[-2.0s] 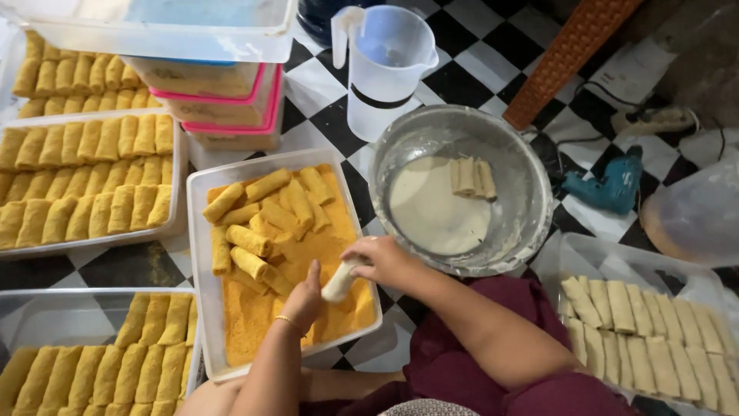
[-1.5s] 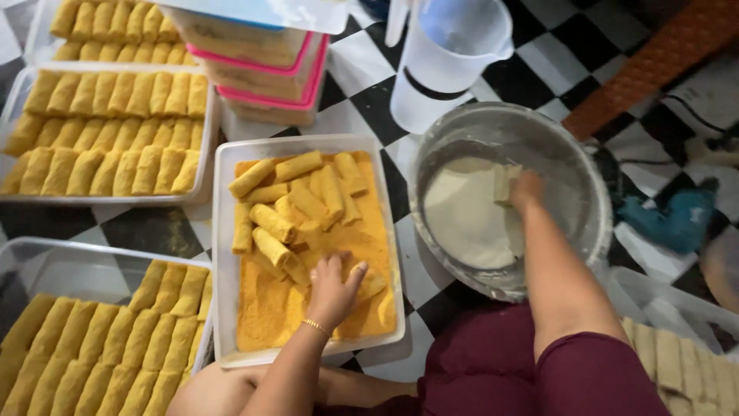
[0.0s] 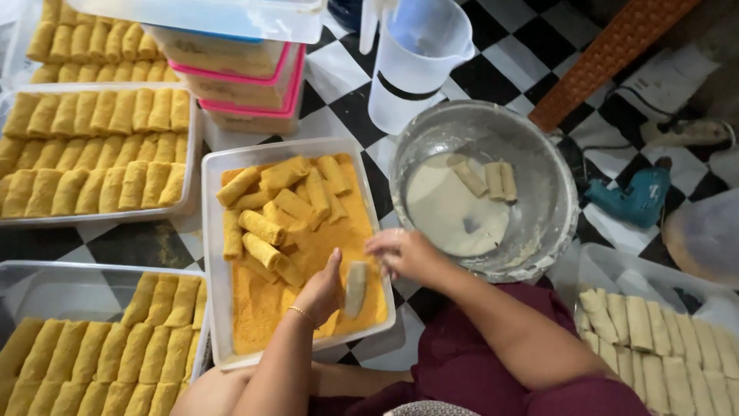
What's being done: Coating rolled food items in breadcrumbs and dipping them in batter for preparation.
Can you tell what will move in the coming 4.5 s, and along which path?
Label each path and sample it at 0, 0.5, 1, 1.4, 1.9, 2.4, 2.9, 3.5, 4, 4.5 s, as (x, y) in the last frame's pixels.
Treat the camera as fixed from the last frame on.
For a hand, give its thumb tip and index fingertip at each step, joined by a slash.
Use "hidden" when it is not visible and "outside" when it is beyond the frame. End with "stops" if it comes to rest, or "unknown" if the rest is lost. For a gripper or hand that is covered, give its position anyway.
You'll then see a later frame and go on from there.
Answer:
rolled pastry: (356, 289) (357, 276) (351, 297) (297, 214) (291, 209) stops
rolled pastry: (469, 177) (465, 170) (466, 182) (450, 176) (339, 282) (348, 294) (357, 279) (347, 190) stops
rolled pastry: (494, 179) (494, 179) (494, 179) (494, 179) (494, 179) (475, 173) (485, 176) (362, 276) (358, 281) (350, 293)
rolled pastry: (508, 181) (508, 181) (508, 181) (508, 181) (508, 181) (508, 181) (508, 181) (508, 181) (490, 182) (463, 187)
left hand: (343, 255)/(349, 278) (352, 256)/(336, 252) (361, 291)/(342, 284) (342, 258)/(334, 262) (353, 295)/(335, 269) (340, 251)/(346, 269) (361, 291)/(347, 273) (355, 262)/(356, 285) (350, 267)/(336, 259) (358, 299)/(348, 280)
right hand: (388, 250)/(369, 240) (473, 174)/(474, 168) (468, 174)/(476, 169) (444, 197)/(456, 159) (454, 189)/(450, 175) (473, 184)/(484, 175) (477, 168)/(479, 165) (376, 256)/(369, 250) (489, 189)/(498, 182) (464, 183)/(462, 181)

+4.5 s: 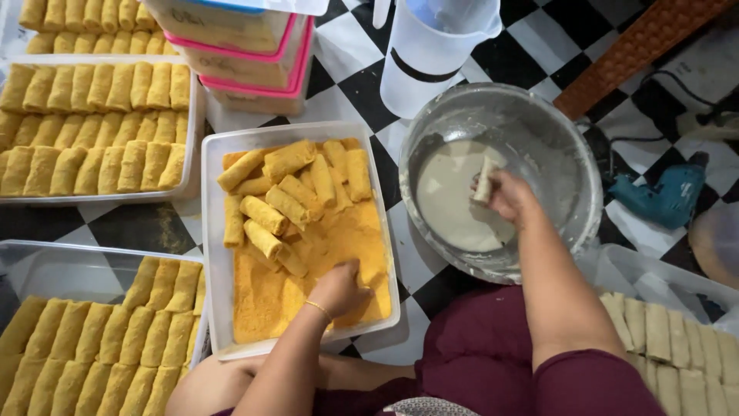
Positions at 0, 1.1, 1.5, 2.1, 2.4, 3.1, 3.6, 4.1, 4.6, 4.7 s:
rolled pastry: (485, 180) (352, 260) (350, 265) (355, 263) (364, 260) (307, 167) stops
rolled pastry: hidden hidden hidden hidden hidden (604, 317) (606, 310) (603, 309) (618, 312) (618, 314)
left hand: (368, 293)/(358, 272) (348, 274)/(336, 267) (334, 248)/(334, 269) (367, 280)/(348, 286) (363, 286)/(368, 257) (318, 279)/(308, 263) (323, 295)/(317, 280) (331, 298)/(326, 288) stops
right hand: (486, 176)/(484, 173) (545, 247)/(544, 239) (624, 308)/(641, 305) (599, 313)/(603, 299) (593, 318)/(594, 295) (598, 321)/(602, 301) (590, 316)/(594, 298) (600, 319)/(606, 309) (597, 330)/(616, 312) (603, 337)/(617, 316)

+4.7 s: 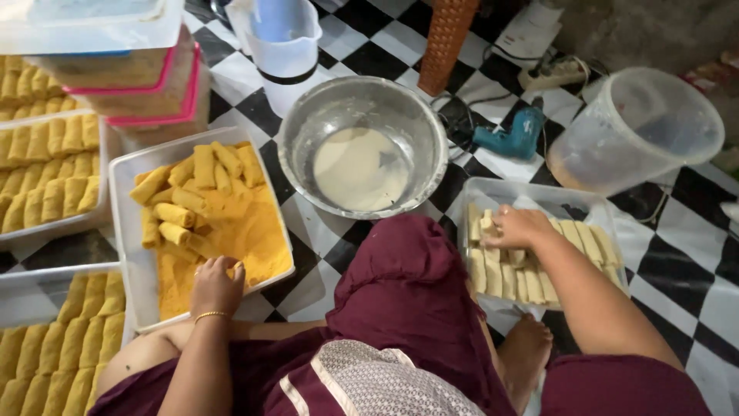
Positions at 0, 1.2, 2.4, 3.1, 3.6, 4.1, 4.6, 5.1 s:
rolled pastry: hidden hidden (330, 175) (355, 181) (339, 185) (339, 172) (308, 156) (258, 244)
rolled pastry: (488, 222) (356, 166) (365, 141) stops
left hand: (241, 268)/(235, 267) (253, 243)/(254, 239) (256, 243)/(254, 239) (258, 249)/(256, 240) (259, 248)/(256, 239) (264, 244)/(262, 228) (271, 270)/(261, 264) (263, 259)/(247, 243)
right hand: (483, 245)/(497, 228) (367, 179)/(349, 150) (337, 168)/(338, 167) (356, 194)/(355, 172) (339, 194)/(340, 181) (336, 163)/(337, 167) (299, 179)/(313, 141) (318, 167)/(308, 157)

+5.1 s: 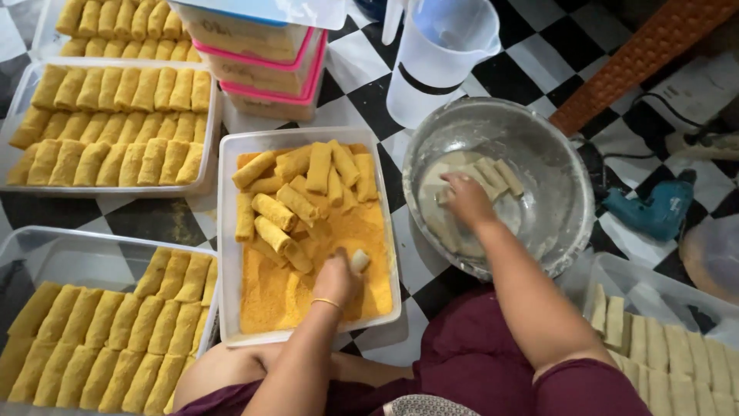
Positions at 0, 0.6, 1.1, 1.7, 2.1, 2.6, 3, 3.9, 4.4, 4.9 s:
rolled pastry: (359, 261) (360, 281) (370, 263) (339, 243) stops
rolled pastry: (445, 196) (447, 213) (471, 195) (366, 275) (350, 280) (367, 282) (367, 285) (363, 197) stops
rolled pastry: (442, 232) (442, 232) (442, 232) (437, 228) (434, 225) (447, 210) (468, 210) (345, 295) hidden hidden
rolled pastry: (480, 188) (480, 188) (480, 188) (480, 188) (480, 188) (480, 188) (468, 193) (436, 207) (362, 273) (361, 287)
rolled pastry: (480, 178) (480, 178) (480, 178) (480, 178) (480, 178) (480, 178) (480, 178) (480, 178) (480, 178) (462, 199)
left hand: (359, 278)/(344, 254) (365, 268)/(361, 255) (372, 268)/(361, 265) (373, 277)/(363, 280) (360, 282)/(339, 280) (376, 276)/(365, 265) (379, 267)/(361, 269) (353, 298)/(349, 292) (366, 289)/(348, 277) (356, 276)/(346, 288)
right hand: (444, 196)/(435, 181) (455, 221)/(453, 204) (463, 186)/(470, 180) (410, 226)/(401, 220) (437, 227)/(438, 222) (445, 205)/(451, 200) (480, 177)/(466, 192) (438, 222)/(437, 209) (456, 189)/(455, 184) (467, 205)/(470, 192)

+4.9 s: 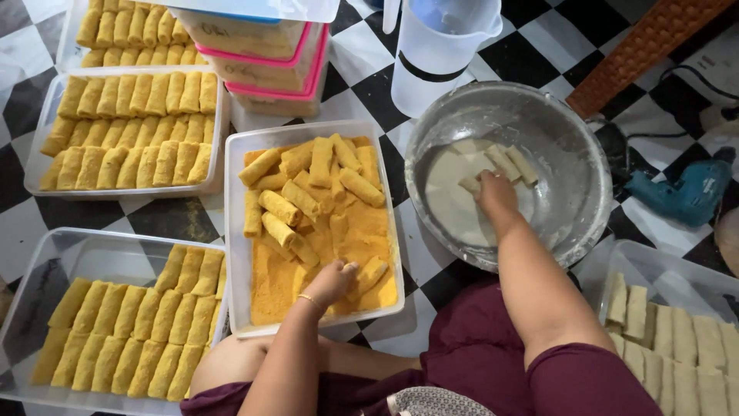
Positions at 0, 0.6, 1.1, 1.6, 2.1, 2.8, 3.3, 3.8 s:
rolled pastry: (368, 277) (377, 266) (340, 200) (350, 212) stops
rolled pastry: (472, 185) (493, 179) (498, 191) (383, 282) (375, 283) (375, 288) (334, 183) (316, 184)
rolled pastry: (503, 163) (503, 163) (503, 163) (503, 163) (502, 160) (488, 175) (518, 157) (373, 273)
left hand: (362, 266)/(353, 279) (391, 273)/(366, 265) (343, 227)/(331, 217) (354, 256)/(363, 271) (361, 276)/(341, 275) (385, 289)/(367, 276) (341, 224)/(332, 213) (370, 266)/(362, 278)
right hand: (477, 191)/(481, 177) (484, 173)/(485, 169) (516, 149)/(500, 163) (387, 271)/(380, 261) (501, 171)/(505, 159) (488, 183)/(497, 170) (504, 161)/(527, 139) (410, 220)/(399, 216)

